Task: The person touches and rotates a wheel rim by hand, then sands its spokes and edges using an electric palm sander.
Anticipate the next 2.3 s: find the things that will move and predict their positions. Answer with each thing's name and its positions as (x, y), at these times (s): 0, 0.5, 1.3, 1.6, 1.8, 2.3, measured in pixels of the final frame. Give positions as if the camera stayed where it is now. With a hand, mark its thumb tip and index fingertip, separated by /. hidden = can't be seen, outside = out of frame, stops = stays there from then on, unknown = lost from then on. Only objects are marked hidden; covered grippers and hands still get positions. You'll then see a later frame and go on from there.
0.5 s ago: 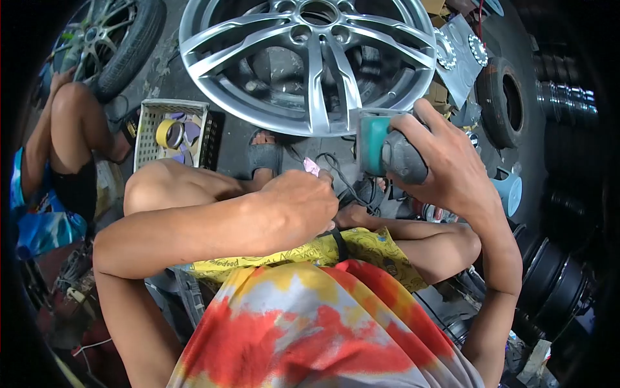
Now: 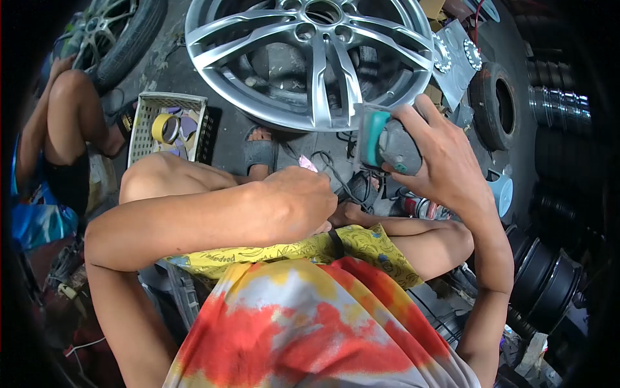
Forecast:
teal and gray electric palm sander: (387, 142) (384, 142) (377, 140) (366, 140) (365, 142) (398, 130)
left hand: (324, 227)/(305, 204) (322, 230)/(300, 210) (317, 238)/(295, 216) (317, 237)/(290, 214) (314, 233)/(285, 209) (305, 83)/(285, 67)
right hand: (401, 168)/(399, 113) (396, 168)/(394, 118) (386, 161)/(383, 115) (378, 162)/(376, 111) (378, 165)/(375, 112) (397, 140)/(431, 98)

